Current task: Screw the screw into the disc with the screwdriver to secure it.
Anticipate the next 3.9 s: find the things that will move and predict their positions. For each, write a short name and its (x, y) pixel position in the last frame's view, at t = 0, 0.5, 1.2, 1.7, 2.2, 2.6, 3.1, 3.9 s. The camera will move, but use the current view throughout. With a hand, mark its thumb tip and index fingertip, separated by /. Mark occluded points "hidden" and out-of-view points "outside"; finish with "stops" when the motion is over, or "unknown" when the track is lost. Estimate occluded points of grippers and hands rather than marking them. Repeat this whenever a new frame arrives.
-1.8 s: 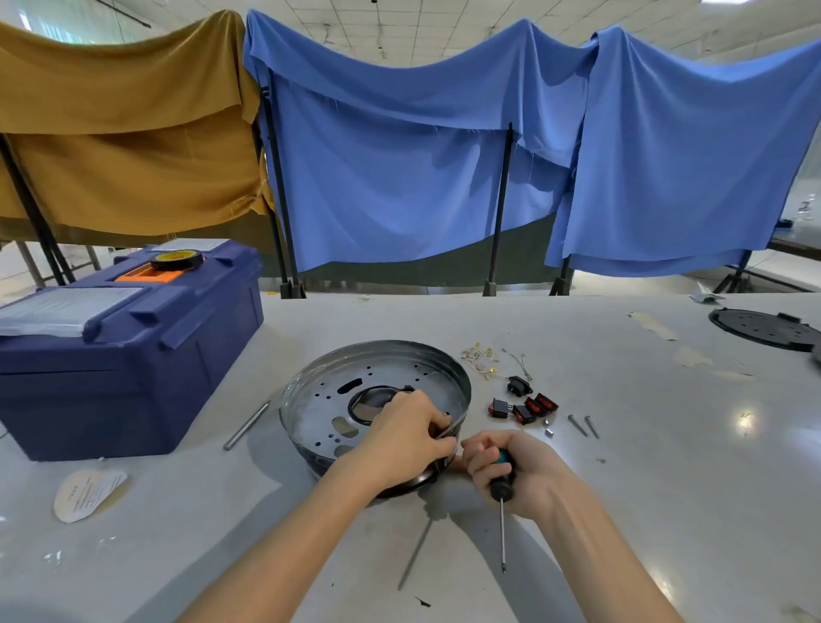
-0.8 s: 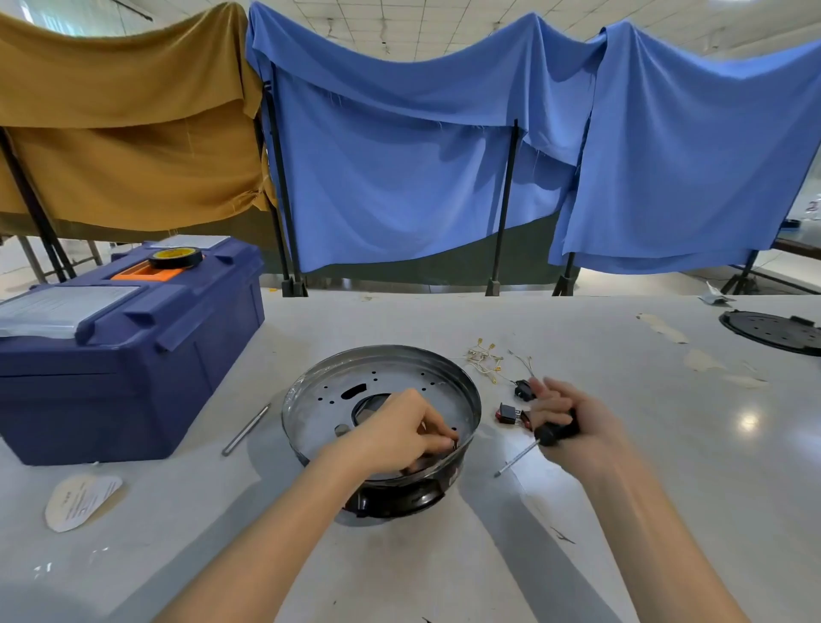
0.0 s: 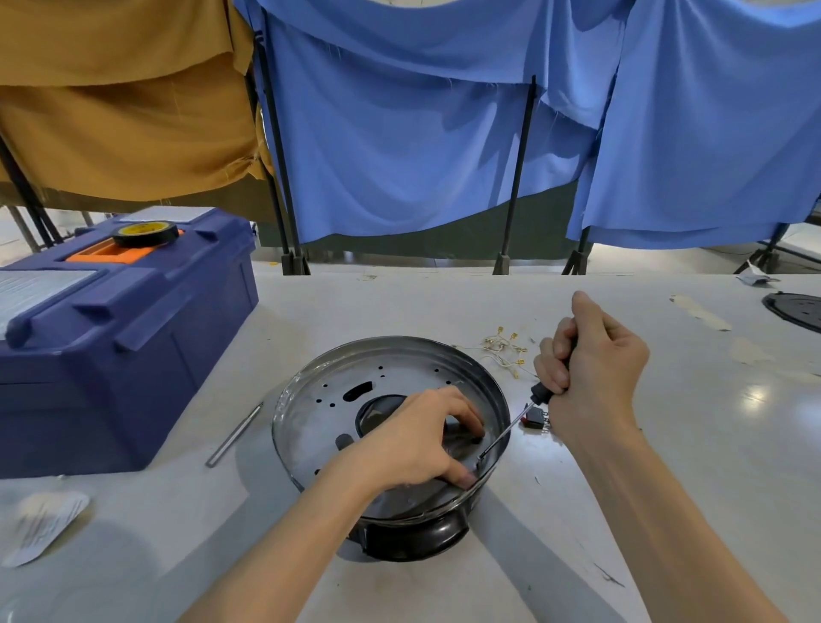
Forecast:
teal-handled screwdriver: (540, 394) (495, 384) (488, 379) (484, 383) (487, 395) (485, 391) (499, 390) (493, 388)
left hand: (473, 481)/(485, 435) (476, 484)/(494, 437) (497, 435)/(490, 429) (492, 428)/(486, 444) (490, 446)/(488, 451) (496, 447)/(499, 441) (522, 403)/(528, 383) (495, 386)/(512, 393)
right hand: (573, 296)/(573, 346) (503, 288)/(474, 337) (470, 286)/(483, 334) (467, 311)/(445, 304) (464, 320)/(486, 350) (465, 331)/(471, 328) (475, 312)/(512, 339) (486, 332)/(486, 315)

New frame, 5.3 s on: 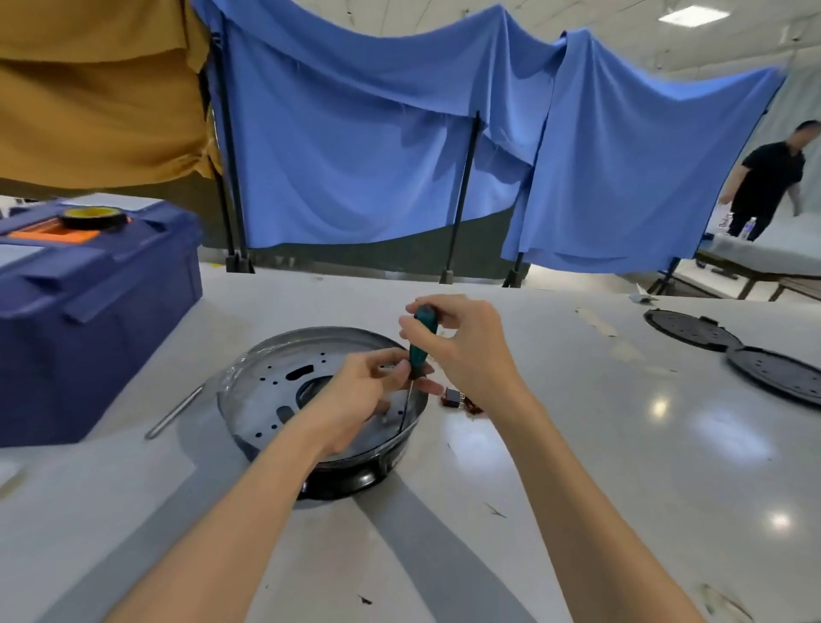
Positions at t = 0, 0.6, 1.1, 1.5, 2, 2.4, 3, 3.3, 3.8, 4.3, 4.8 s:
left hand: (410, 358)/(425, 365) (426, 361)/(431, 361) (421, 355)/(435, 361) (426, 367)/(440, 362) (427, 362)/(433, 356) (420, 363)/(434, 364) (425, 361)/(436, 358) (424, 358)/(437, 357) (428, 370)/(435, 366) (430, 361)/(446, 357) (420, 355)/(434, 355)
right hand: (401, 318)/(408, 312) (407, 311)/(418, 314) (402, 319)/(417, 317) (407, 318)/(444, 333) (398, 320)/(420, 329) (404, 317)/(406, 304) (401, 314)/(427, 339) (399, 315)/(426, 340) (402, 311)/(421, 329) (405, 311)/(425, 323) (394, 314)/(409, 308)

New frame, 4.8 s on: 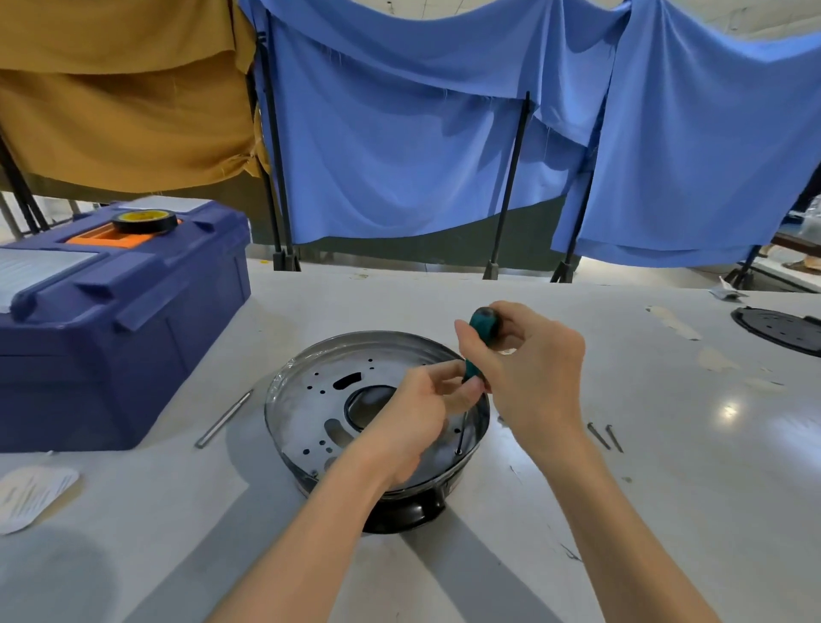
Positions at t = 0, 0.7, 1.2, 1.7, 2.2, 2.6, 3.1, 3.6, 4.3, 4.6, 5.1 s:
left hand: (485, 369)/(502, 370) (478, 371)/(502, 379) (463, 372)/(487, 386) (472, 381)/(492, 383) (456, 376)/(480, 384) (474, 381)/(496, 390) (467, 376)/(480, 391) (460, 380)/(478, 386) (465, 385)/(481, 371) (469, 382)/(487, 387) (473, 388)/(485, 382)
right hand: (456, 323)/(472, 316) (462, 325)/(448, 310) (465, 317)/(453, 309) (464, 332)/(459, 321) (460, 322)/(449, 305) (465, 312)/(477, 325) (453, 326)/(450, 327) (439, 319)/(444, 317) (455, 337)/(460, 311) (450, 337)/(484, 315) (451, 328)/(465, 326)

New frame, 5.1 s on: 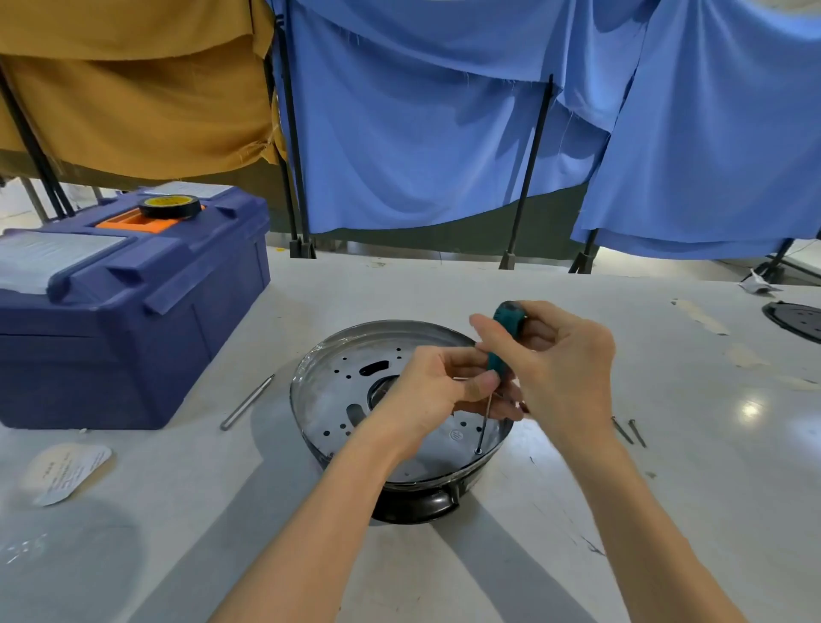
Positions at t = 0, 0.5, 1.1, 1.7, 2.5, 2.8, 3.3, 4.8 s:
teal-handled screwdriver: (496, 372) (499, 374) (506, 380) (496, 374) (508, 382) (519, 374) (526, 400) (638, 427)
round perforated metal disc with black base: (402, 409) (402, 409) (402, 409) (402, 409) (402, 409) (402, 409) (400, 406) (387, 437)
left hand: (497, 378)/(508, 372) (501, 384)/(509, 381) (506, 391)/(521, 389) (496, 388)/(513, 391) (497, 386)/(509, 379) (500, 387)/(509, 368) (462, 412)/(442, 360) (472, 477)/(462, 386)
right hand: (477, 317)/(490, 316) (478, 305)/(492, 322) (492, 303)/(503, 326) (484, 311)/(472, 307) (502, 304)/(510, 319) (515, 292)/(532, 316) (491, 368)/(492, 362) (629, 428)/(633, 423)

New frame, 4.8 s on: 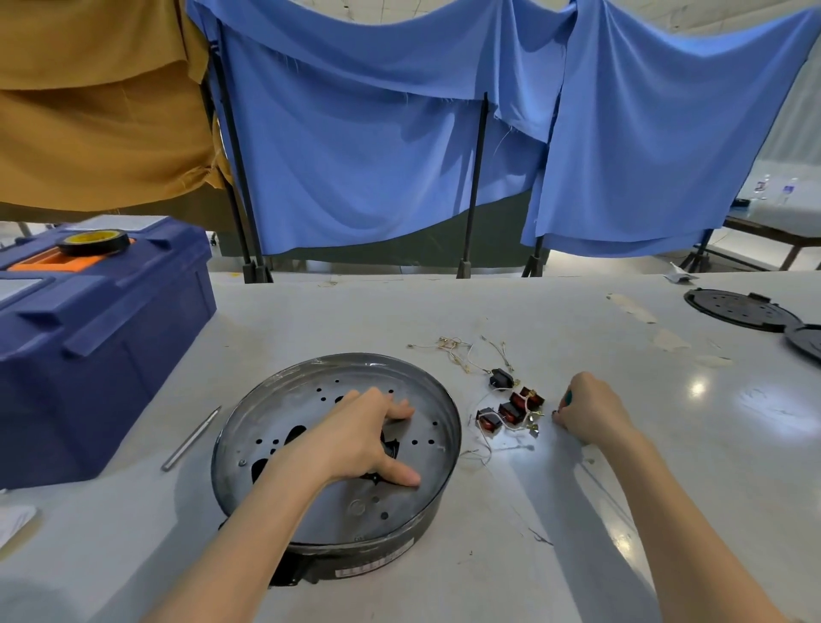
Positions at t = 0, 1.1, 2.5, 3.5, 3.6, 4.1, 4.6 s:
teal-handled screwdriver: (577, 417) (509, 426) (494, 444) (495, 418) (495, 417) (492, 445) (489, 449)
round perforated metal disc with black base: (336, 457) (333, 464) (336, 461) (322, 463) stops
long metal screw: hidden (426, 407) (395, 437) (376, 434) (374, 435) (415, 422) (420, 428)
left hand: (420, 486)/(409, 398) (417, 392)/(416, 398) (374, 422)/(375, 430) (349, 418)/(355, 433) (347, 421)/(353, 436) (403, 402)/(402, 413) (405, 407)/(417, 415)
right hand: (570, 420)/(572, 414) (469, 461)/(476, 439) (465, 459)/(475, 458) (477, 398)/(479, 402) (474, 392)/(478, 383) (431, 386)/(417, 383) (429, 389)/(415, 399)

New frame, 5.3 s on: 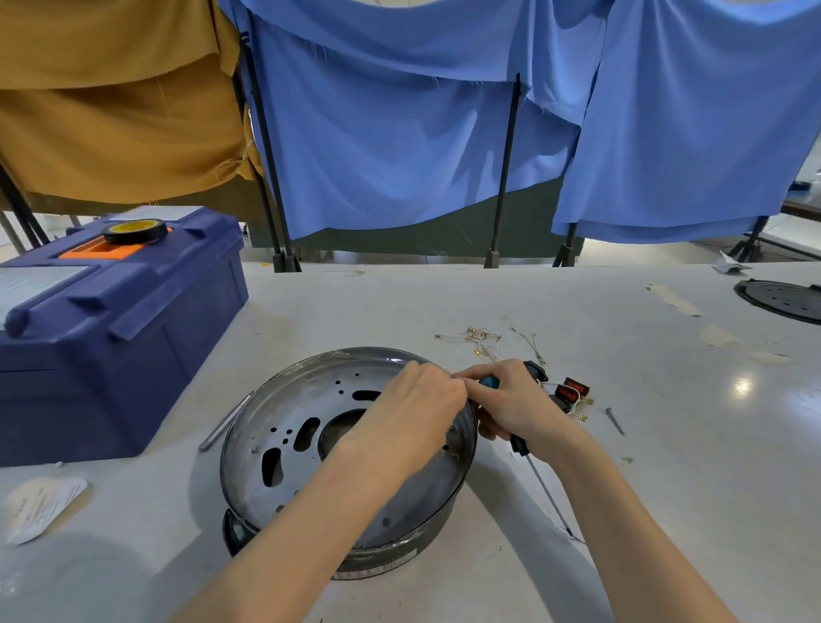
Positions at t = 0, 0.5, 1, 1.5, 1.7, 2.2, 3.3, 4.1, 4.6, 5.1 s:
teal-handled screwdriver: (518, 444) (518, 446) (517, 446) (517, 448) (516, 448) (517, 449) (519, 452) (514, 454) (540, 456) (644, 460)
round perforated metal disc with black base: (348, 455) (349, 454) (349, 454) (349, 455) (349, 456) (349, 457) (348, 460) (348, 460) (342, 444) (340, 437)
left hand: (445, 398)/(450, 404) (449, 402)/(456, 416) (446, 420)/(457, 426) (451, 410)/(453, 421) (445, 410)/(448, 422) (438, 403)/(440, 414) (462, 427)/(457, 429) (489, 416)/(444, 464) (437, 469)/(440, 445) (434, 447)/(441, 437)
right hand: (460, 383)/(446, 397) (460, 384)/(446, 400) (459, 382)/(447, 401) (459, 383)/(452, 406) (457, 383)/(451, 405) (457, 383)/(452, 407) (458, 383)/(455, 410) (462, 390)/(459, 409) (482, 392)/(478, 402) (596, 435)/(585, 433)

